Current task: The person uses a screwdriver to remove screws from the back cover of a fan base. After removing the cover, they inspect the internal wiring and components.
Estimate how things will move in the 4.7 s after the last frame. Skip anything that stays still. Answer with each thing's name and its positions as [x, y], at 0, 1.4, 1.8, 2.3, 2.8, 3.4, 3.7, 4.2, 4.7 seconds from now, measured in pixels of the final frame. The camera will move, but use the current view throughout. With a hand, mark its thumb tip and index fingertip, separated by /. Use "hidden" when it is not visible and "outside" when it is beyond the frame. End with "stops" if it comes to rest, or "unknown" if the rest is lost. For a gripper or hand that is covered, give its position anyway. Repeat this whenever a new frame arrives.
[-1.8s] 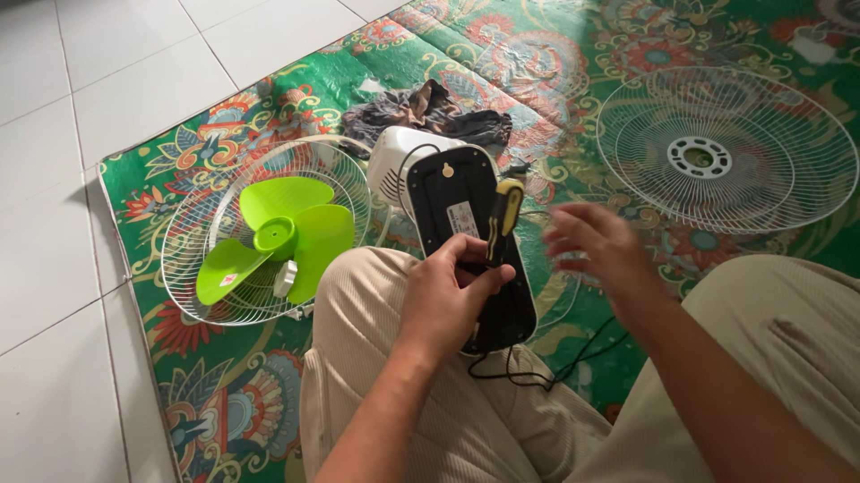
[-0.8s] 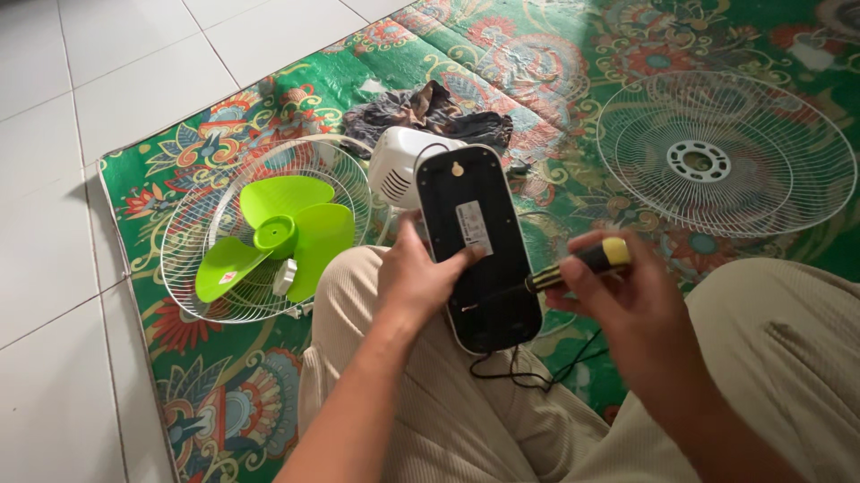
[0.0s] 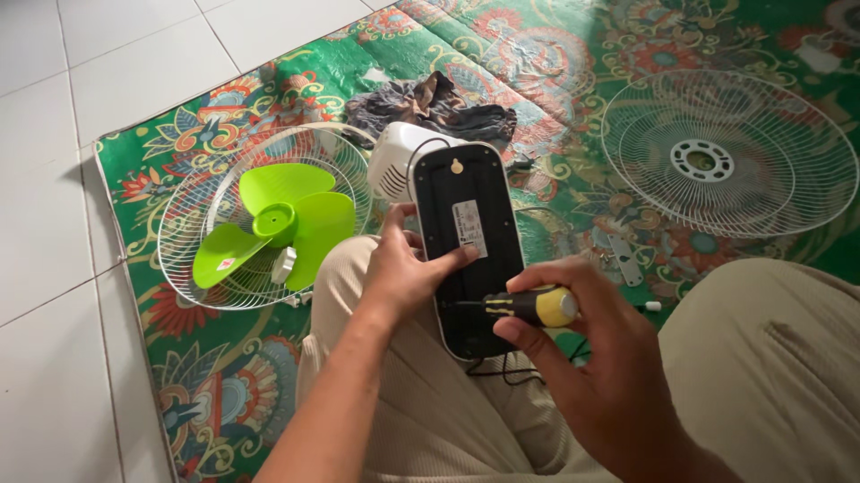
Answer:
white fan body with black base: [465, 224] [472, 223] [475, 221] [476, 225] [469, 218] [470, 198] [473, 213] [475, 216] [476, 227]
black and yellow screwdriver: [521, 307] [469, 330] [485, 299] [500, 312] [505, 313] hidden hidden hidden [466, 335]
left hand: [472, 254]/[416, 209] [474, 254]/[423, 215] [474, 254]/[425, 213] [481, 257]/[430, 217] [474, 253]/[423, 214] [459, 240]/[436, 211] [474, 256]/[430, 215] [456, 261]/[439, 227] [485, 264]/[430, 220]
right hand: [505, 323]/[525, 285] [466, 353]/[450, 326] [458, 330]/[455, 308] [474, 319]/[492, 347] [518, 235]/[489, 251] [423, 261]/[410, 267] [468, 256]/[459, 288] [403, 285]/[421, 311] [403, 335]/[438, 351]

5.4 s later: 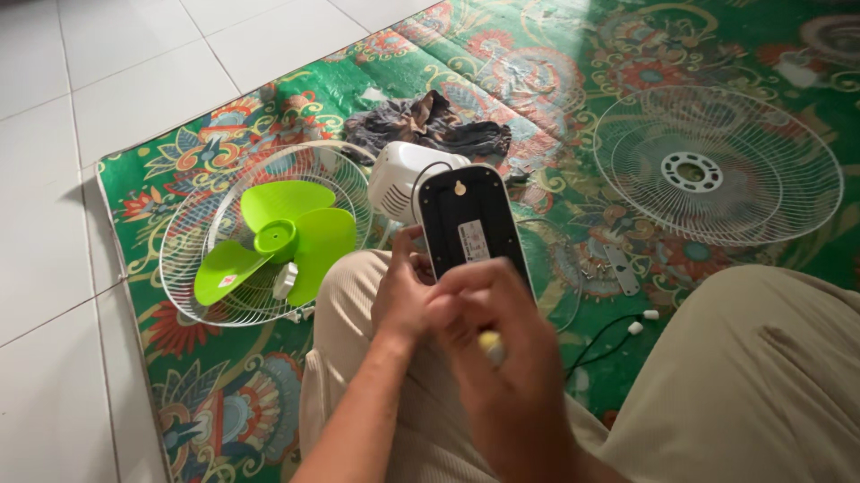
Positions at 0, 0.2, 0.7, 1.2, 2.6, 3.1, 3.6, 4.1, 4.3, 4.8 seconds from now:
white fan body with black base: [470, 236] [473, 240] [468, 211] [494, 245] [531, 247] [535, 242] [542, 240] stops
black and yellow screwdriver: [490, 345] [449, 366] [466, 302] [535, 350] [597, 342] [627, 360] [593, 331] [619, 346] [614, 356] [614, 349]
left hand: [465, 284]/[421, 232] [478, 279]/[427, 237] [470, 258]/[426, 225] [508, 272]/[446, 237] [520, 313]/[576, 239] [531, 311]/[574, 235] [530, 301]/[577, 236] stops
right hand: [438, 305]/[442, 303] [382, 344]/[389, 337] [402, 280]/[400, 277] [514, 342]/[541, 324] [604, 337]/[610, 369] [616, 334]/[618, 359] [601, 349]/[610, 332] [619, 324]/[613, 347] [607, 337]/[611, 356] [590, 353]/[593, 335]

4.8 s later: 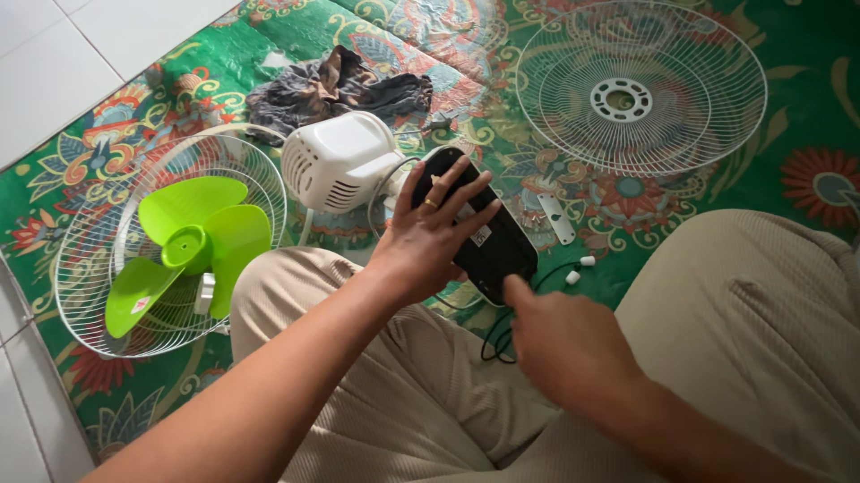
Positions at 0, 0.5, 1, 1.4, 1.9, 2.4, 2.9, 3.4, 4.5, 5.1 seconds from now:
black and yellow screwdriver: [547, 315] [547, 308] [516, 296] [556, 312] [557, 308] [515, 295] [561, 304] [535, 295] [546, 300] [562, 315]
right hand: [522, 324]/[524, 305] [554, 294]/[565, 312] [525, 307]/[534, 292] [533, 288]/[543, 305] [554, 292]/[559, 309] [524, 305]/[532, 285] [565, 285]/[566, 304] [530, 304]/[535, 290] [528, 311]/[532, 284] [557, 294]/[539, 304]

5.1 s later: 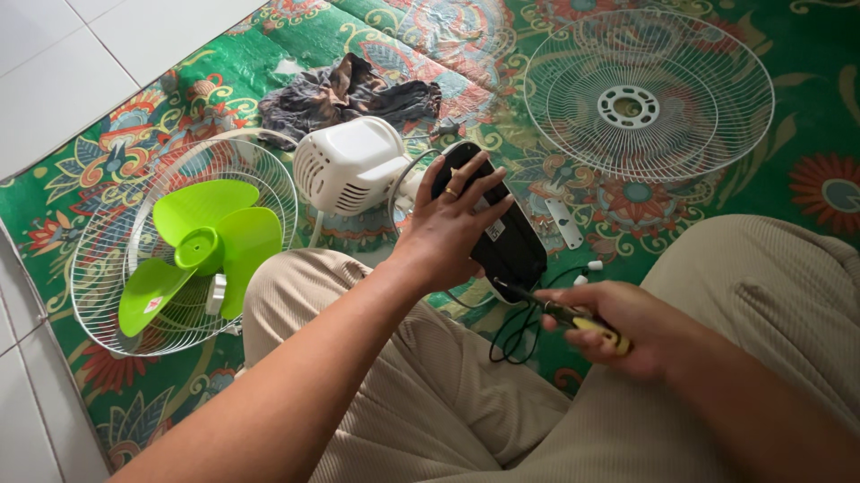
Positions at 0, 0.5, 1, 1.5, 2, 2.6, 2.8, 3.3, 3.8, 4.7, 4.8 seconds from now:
black and yellow screwdriver: [570, 317] [553, 306] [552, 301] [558, 302] [555, 302] [549, 297] [552, 302] [550, 299] [561, 294] [596, 287] [597, 289]
right hand: [565, 296]/[547, 306] [543, 310]/[561, 289] [546, 305]/[568, 283] [551, 310]/[569, 284] [548, 309]/[570, 281] [555, 294]/[564, 282] [553, 309]/[565, 284] [553, 306]/[562, 286] [563, 305]/[567, 291] [569, 271]/[558, 236] [568, 271]/[554, 235]

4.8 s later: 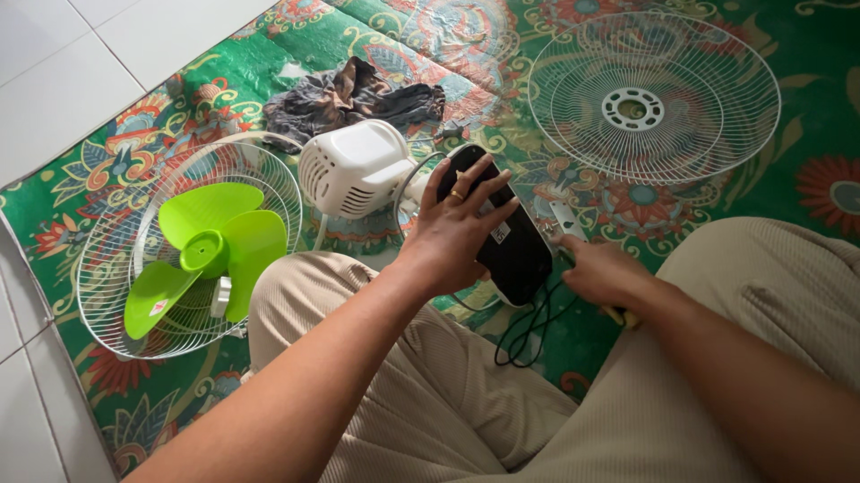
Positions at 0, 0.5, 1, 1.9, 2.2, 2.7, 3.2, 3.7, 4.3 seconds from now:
black and yellow screwdriver: [601, 291] [615, 290] [578, 283] [577, 285] [579, 280] [580, 283] [570, 281] [603, 292] [573, 281]
right hand: [572, 274]/[558, 237] [583, 271]/[578, 250] [590, 296]/[580, 278] [583, 285]/[569, 280] [587, 284]/[571, 275] [582, 296]/[569, 274] [571, 283]/[566, 273] [581, 276]/[570, 273] [582, 297]/[580, 281]

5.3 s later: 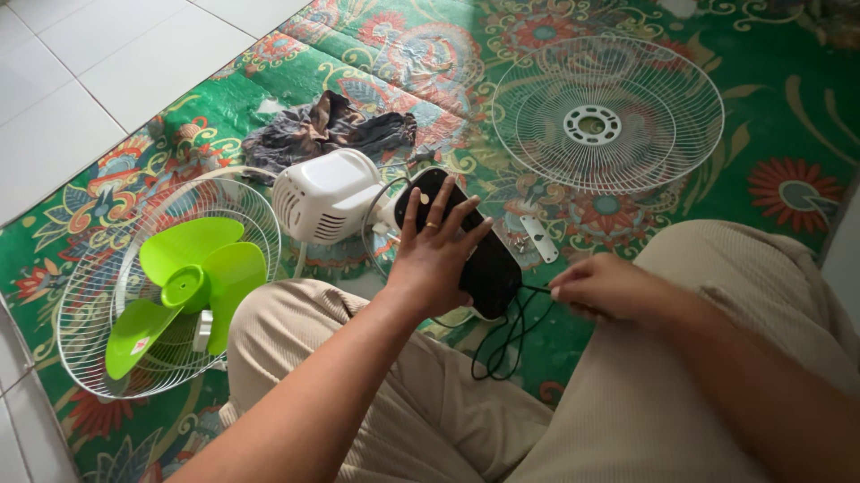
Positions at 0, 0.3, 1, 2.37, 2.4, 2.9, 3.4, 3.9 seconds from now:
right hand: [552, 290]/[559, 298] [554, 293]/[559, 300] [561, 285]/[555, 290] [563, 288]/[572, 279] [564, 285]/[572, 278] [569, 301]/[569, 290] [565, 286]/[568, 279] [560, 299]/[568, 274]

